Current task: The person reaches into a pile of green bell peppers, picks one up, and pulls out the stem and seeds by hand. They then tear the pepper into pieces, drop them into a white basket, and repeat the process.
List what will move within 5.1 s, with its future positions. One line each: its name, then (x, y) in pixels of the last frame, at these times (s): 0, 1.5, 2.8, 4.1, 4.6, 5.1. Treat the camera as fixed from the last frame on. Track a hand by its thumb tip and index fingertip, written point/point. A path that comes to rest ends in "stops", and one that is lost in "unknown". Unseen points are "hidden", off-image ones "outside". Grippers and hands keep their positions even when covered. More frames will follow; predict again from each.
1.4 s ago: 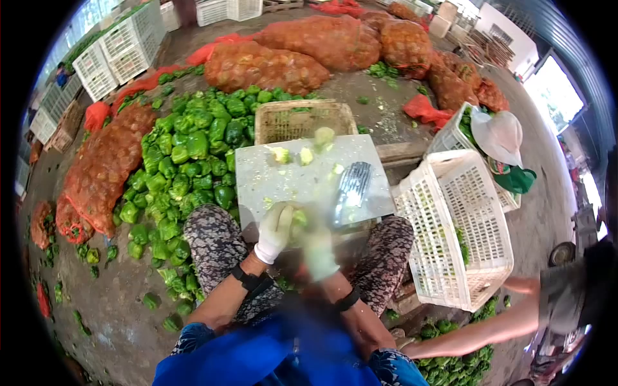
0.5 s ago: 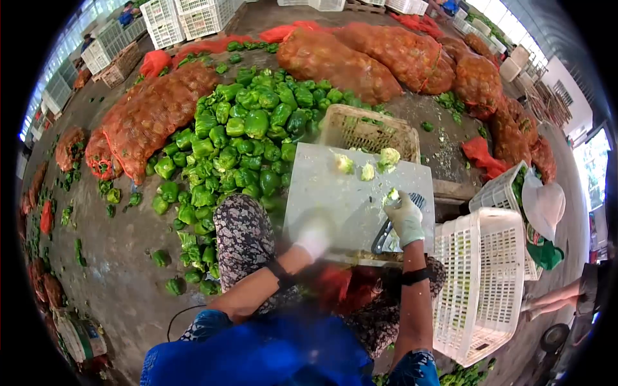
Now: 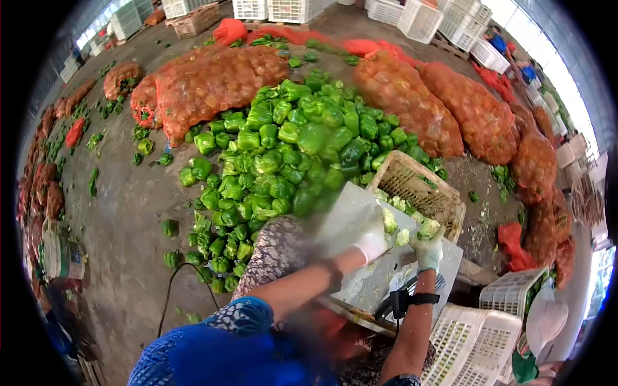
green bell pepper: hidden (312, 134) (381, 281) (380, 273) (378, 270) (387, 270)
left hand: (395, 243)/(383, 209) (319, 147)/(308, 129) (370, 297)/(388, 254) (372, 291)/(377, 252) (379, 288)/(376, 257) (379, 289)/(383, 259)
right hand: (411, 241)/(444, 225) (380, 288)/(379, 276) (382, 295)/(388, 271) (377, 288)/(390, 266) (393, 268)/(398, 261) (409, 263)/(401, 255)

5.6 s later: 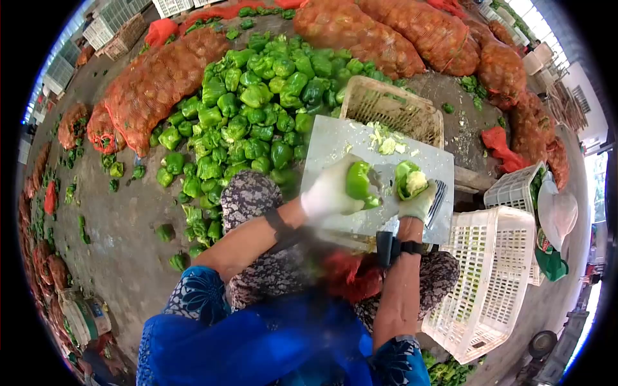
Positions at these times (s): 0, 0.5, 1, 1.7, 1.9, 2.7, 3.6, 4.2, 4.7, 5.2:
green bell pepper: (384, 181) (372, 176) (374, 174) (380, 177) (382, 190) (394, 183) (384, 190) (379, 201) (379, 204) (394, 189)
left hand: (365, 204)/(361, 166) (374, 201)/(368, 150) (372, 165)/(369, 151) (383, 195)/(379, 159) (383, 217)/(394, 181) (359, 165)/(352, 136) (373, 195)/(379, 168) (371, 186)/(371, 175) (375, 185)/(371, 183) (362, 156)/(364, 162)
right hand: (432, 176)/(415, 169) (401, 190)/(389, 173) (388, 176)/(395, 168) (388, 173)/(391, 168) (385, 174)/(386, 168) (426, 172)/(436, 175) (402, 210)/(399, 187) (386, 215)/(373, 195) (369, 221)/(374, 205) (521, 268)/(528, 272)

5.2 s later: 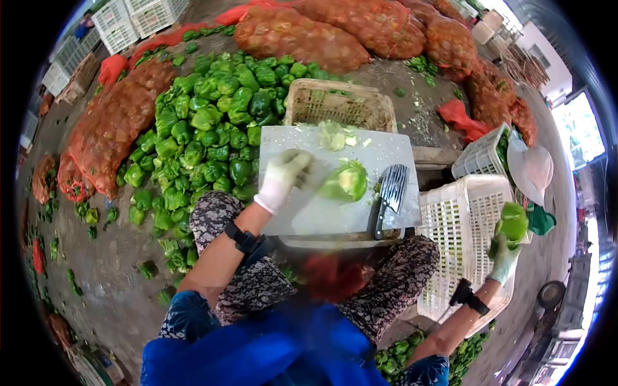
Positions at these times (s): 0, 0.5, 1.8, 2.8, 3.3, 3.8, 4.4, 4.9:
green bell pepper: (346, 182) (341, 178) (318, 175) (332, 187) (327, 177) (315, 191) (323, 188) (326, 193)
left hand: (306, 157)/(311, 162) (322, 173)/(318, 170) (317, 178)/(321, 160) (316, 178)/(300, 163) (332, 188)/(330, 163) (298, 156)/(298, 156) (336, 215)/(329, 177) (337, 216)/(330, 190)
right hand: (504, 232)/(513, 233) (347, 175)/(364, 164) (315, 194)/(316, 180) (357, 187)/(347, 174) (347, 186)/(328, 182) (340, 200)/(326, 180) (320, 210)/(333, 182) (348, 202)/(331, 186)

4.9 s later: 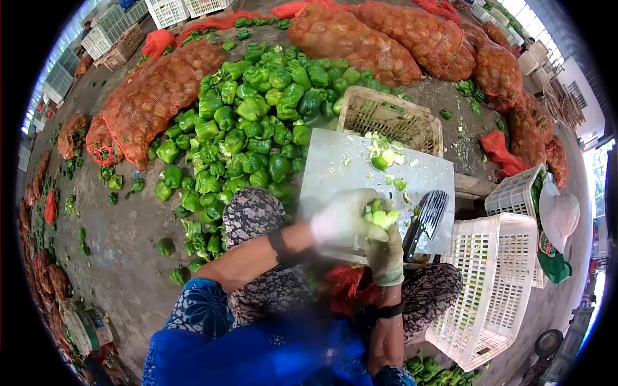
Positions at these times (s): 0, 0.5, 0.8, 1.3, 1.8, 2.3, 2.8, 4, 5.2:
green bell pepper: (380, 214) (383, 208) (374, 205) (374, 195) (367, 211) (371, 212) (396, 195) (474, 258) (466, 292)
left hand: (382, 236)/(379, 209) (381, 219)/(375, 202) (373, 200)/(365, 192) (372, 189)/(371, 177) (360, 173)/(358, 167) (364, 203)/(360, 199) (364, 193)/(367, 188) (402, 197)/(409, 200) (452, 290)/(450, 284)
right hand: (396, 225)/(378, 204) (393, 216)/(385, 202) (392, 196)/(403, 191) (414, 186)/(422, 172) (382, 213)/(406, 209) (361, 219)/(379, 211) (397, 208)/(408, 192) (471, 264)/(484, 250) (461, 299)/(474, 283)

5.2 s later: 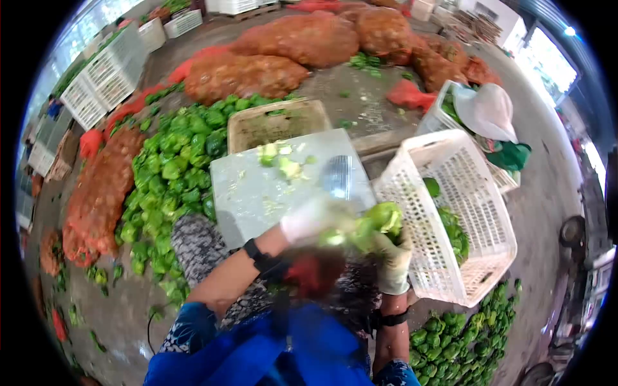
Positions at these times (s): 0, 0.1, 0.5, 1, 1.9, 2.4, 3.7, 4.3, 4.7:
left hand: (353, 228)/(353, 225) (352, 237)/(352, 236) (331, 232)/(332, 238) (319, 192)/(325, 189) (297, 208)/(300, 204) (263, 169)/(255, 165) (200, 193)/(200, 182) (148, 237)/(148, 235) (157, 212)/(154, 214)
right hand: (374, 234)/(385, 213) (372, 241)/(381, 218) (380, 246)/(389, 217) (408, 205)/(424, 187) (302, 218)/(303, 211) (438, 181)/(455, 176) (292, 171)/(291, 162) (270, 147)/(269, 131) (273, 179)/(272, 173)

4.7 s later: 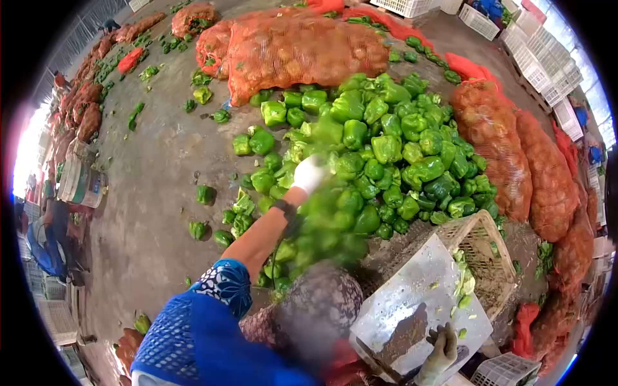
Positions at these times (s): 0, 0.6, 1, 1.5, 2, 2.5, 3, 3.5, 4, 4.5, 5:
green bell pepper: (319, 162) (361, 171) (421, 335) (400, 377) (396, 376) (400, 362) (393, 360) (410, 351) (421, 353) (421, 345) (408, 367)
left hand: (330, 167)/(321, 159) (355, 179)/(361, 155) (405, 353)/(452, 315) outside/(416, 357) (398, 382)/(410, 358) (401, 366)/(413, 348) (394, 361)/(406, 346) (405, 328)/(412, 321) (417, 353)/(433, 334) (410, 348)/(436, 326) (404, 363)/(434, 342)
right hand: (441, 333)/(446, 324) (419, 328)/(426, 318) (385, 348)/(450, 317) outside/(421, 365) outside/(414, 370) (394, 364)/(416, 358) (392, 359)/(406, 352) (422, 367)/(431, 356) (418, 358)/(432, 354) (432, 354)/(452, 342) (410, 367)/(426, 362)

